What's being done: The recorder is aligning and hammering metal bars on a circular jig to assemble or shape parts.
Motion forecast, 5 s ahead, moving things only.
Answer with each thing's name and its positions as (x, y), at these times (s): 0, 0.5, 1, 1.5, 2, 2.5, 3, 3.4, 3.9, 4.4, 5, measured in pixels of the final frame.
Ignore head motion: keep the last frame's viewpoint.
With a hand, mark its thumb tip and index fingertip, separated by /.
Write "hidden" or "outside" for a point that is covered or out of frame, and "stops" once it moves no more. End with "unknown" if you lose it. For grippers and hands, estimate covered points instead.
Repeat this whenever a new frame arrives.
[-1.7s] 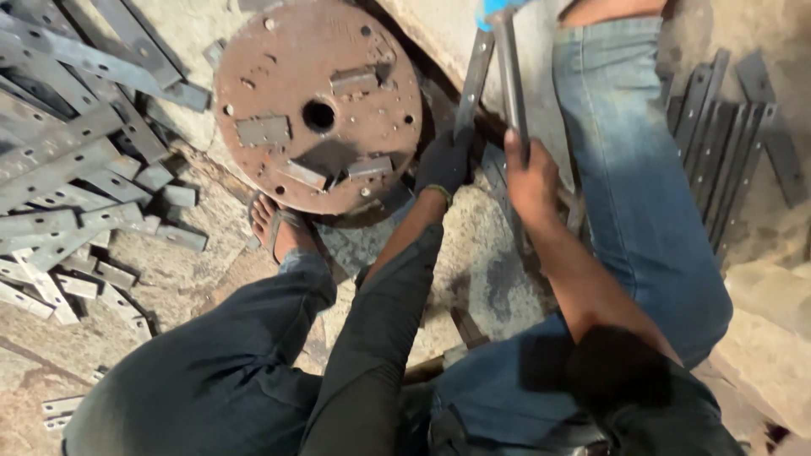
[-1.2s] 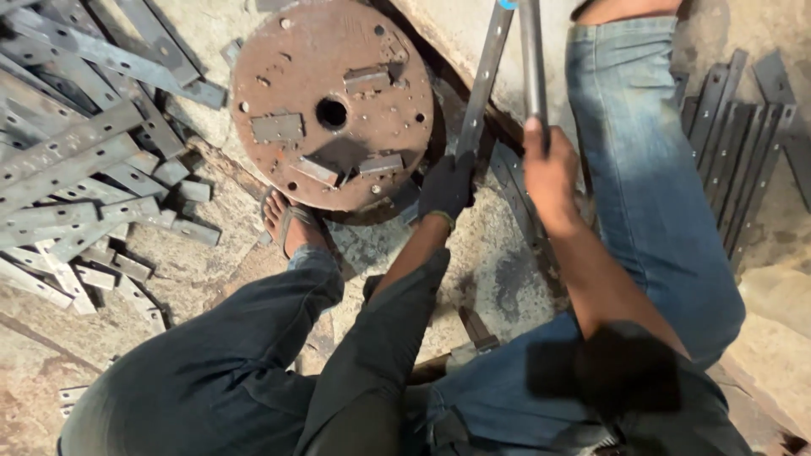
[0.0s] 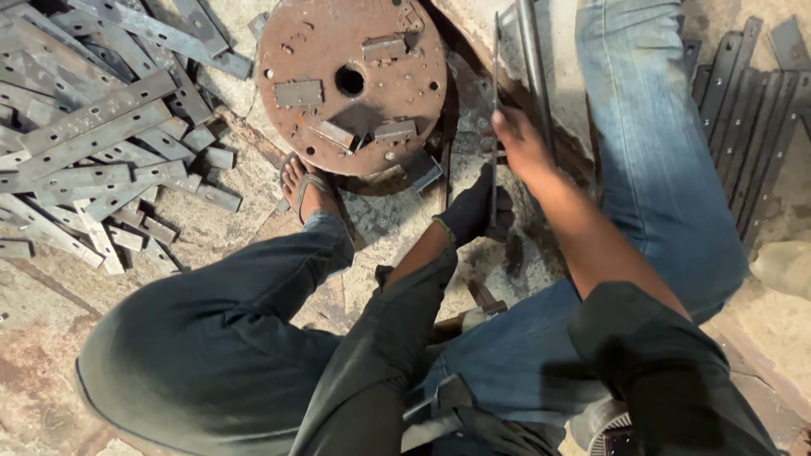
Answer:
long flat grey bar with holes: (494, 120) (527, 150) (540, 142) (545, 128) (538, 136) (533, 142) (532, 144) (531, 142) (542, 134) (536, 134) (534, 139)
thin rusty straightedge bar: (447, 177) (453, 154) (473, 181) (530, 144) (530, 143) (527, 147) stops
left hand: (486, 162)/(504, 204) (484, 199)/(463, 200) (478, 195)/(465, 186) (531, 149)/(530, 132) (532, 145)/(533, 132) (526, 141)/(530, 139) (525, 141)/(529, 137) (525, 138)/(528, 136) stops
right hand: (498, 119)/(508, 111) (524, 171)/(514, 153) (533, 160)/(531, 145) (548, 144)/(539, 142) (541, 141)/(535, 135) (538, 144)/(537, 133) (535, 145)/(534, 133) (531, 142)/(532, 130) (540, 140)/(548, 128) (532, 140)/(531, 128) (534, 140)/(528, 136)

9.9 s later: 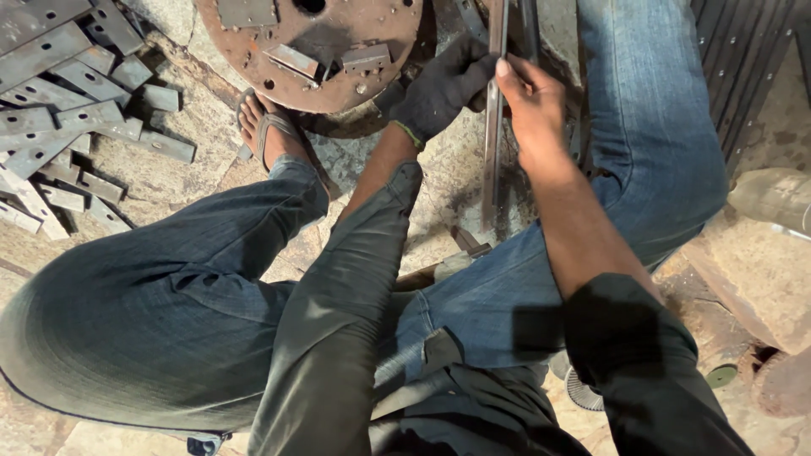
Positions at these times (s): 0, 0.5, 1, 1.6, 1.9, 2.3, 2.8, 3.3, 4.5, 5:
steel-handled hammer: (530, 23) (530, 23) (530, 23) outside outside outside outside outside outside outside
long flat grey bar with holes: (498, 76) (505, 72) (544, 123) outside outside outside outside outside outside outside
thin rusty straightedge bar: (490, 86) (452, 126) (441, 107) stops
left hand: (495, 61)/(497, 65) (452, 132)/(440, 131) (464, 64)/(443, 52) (429, 15)/(420, 30) (430, 6)/(423, 16) outside/(457, 5) outside (458, 14)/(442, 32) (451, 42)/(435, 56) (455, 17)/(441, 40)
right hand: (499, 67)/(496, 61) (514, 68)/(505, 57) (508, 73)/(476, 94) (513, 46)/(536, 23) (531, 39)/(545, 35) (556, 4)/(545, 28) (528, 28)/(540, 53) (530, 33)/(536, 50) (513, 44)/(522, 62) (502, 53)/(512, 61)

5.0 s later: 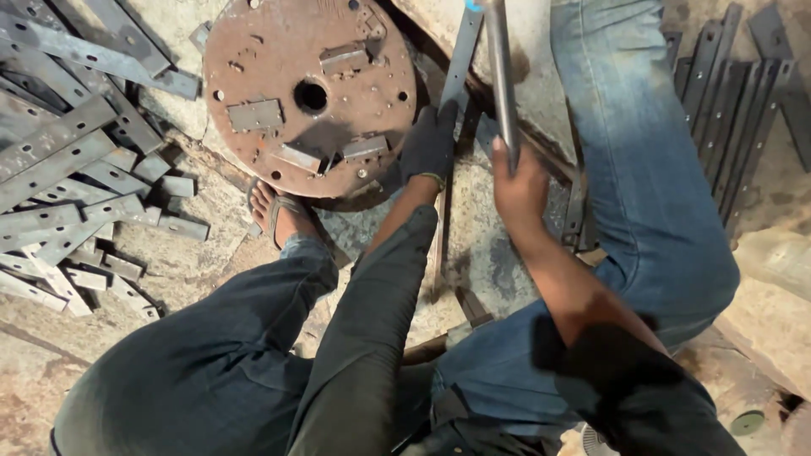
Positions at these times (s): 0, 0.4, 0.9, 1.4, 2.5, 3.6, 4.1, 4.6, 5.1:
steel-handled hammer: (501, 73) (524, 68) (531, 96) stops
long flat grey bar with holes: (461, 57) (468, 89) (471, 129) (517, 152) stops
thin rusty straightedge bar: (444, 205) (444, 205) (444, 205) (439, 200) (481, 211) (504, 209) (508, 219) stops
left hand: (451, 104)/(439, 119) (451, 163)/(468, 192) (465, 178)/(485, 205) (455, 209)/(432, 201) (473, 141)/(472, 146) (491, 134)/(499, 124) (496, 138)/(500, 139) stops
right hand: (497, 142)/(507, 144) (516, 110)/(536, 123) (488, 118)/(499, 111) (501, 171)/(508, 156) (507, 169)/(517, 154) stops

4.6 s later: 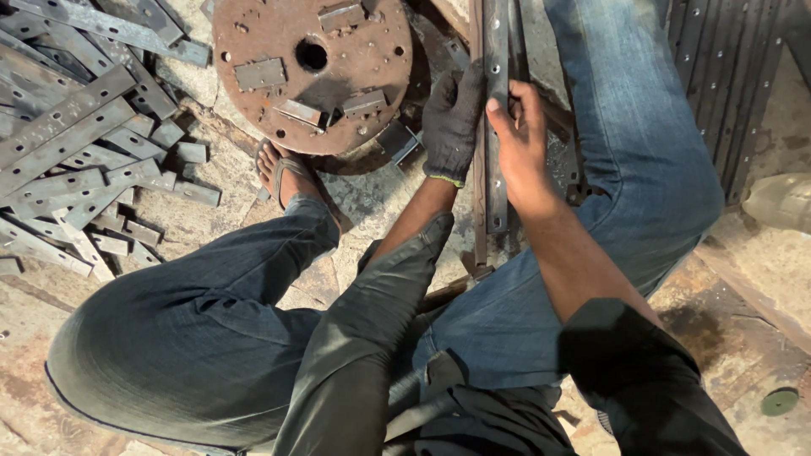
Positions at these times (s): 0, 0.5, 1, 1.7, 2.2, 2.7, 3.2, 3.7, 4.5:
long flat grey bar with holes: (497, 95) (497, 95) (532, 93) (495, 94) stops
left hand: (476, 72)/(482, 81) (473, 73)/(482, 74) (463, 64)/(468, 71) (469, 70)/(477, 66) (471, 71)/(479, 76) (472, 70)/(480, 75) (474, 67)/(479, 82) (475, 69)/(482, 76) (473, 73)/(479, 74)
right hand: (489, 102)/(496, 91) (489, 103)/(497, 93) (541, 77)/(536, 60) (493, 96)/(496, 92) (493, 96)/(495, 93) stops

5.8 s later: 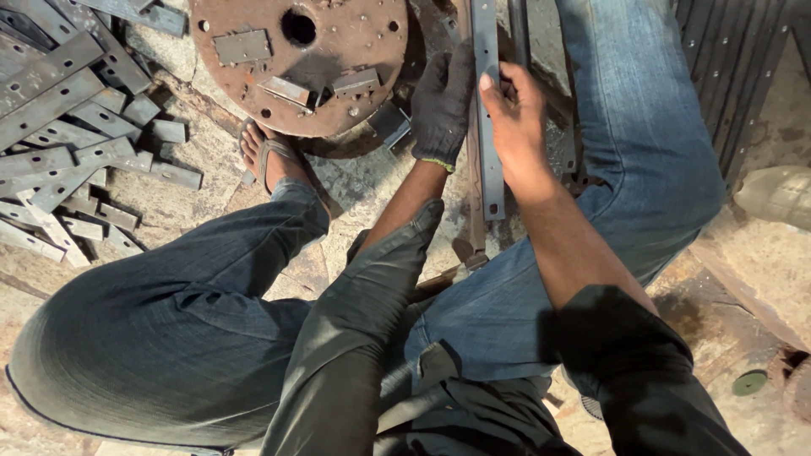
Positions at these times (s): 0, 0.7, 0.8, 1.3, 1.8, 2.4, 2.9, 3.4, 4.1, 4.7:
left hand: (464, 50)/(471, 55) (461, 51)/(468, 58) (461, 49)/(470, 60) (455, 54)/(456, 71) (454, 52)/(460, 69) (457, 57)/(463, 62) (461, 55)/(467, 58) (463, 56)/(466, 66) (461, 56)/(467, 60) (459, 91)/(450, 101)
right hand: (482, 80)/(484, 74) (484, 81)/(490, 69) (483, 82)/(488, 70) (489, 75)/(489, 66) (492, 74)/(494, 81) (479, 80)/(479, 91) stops

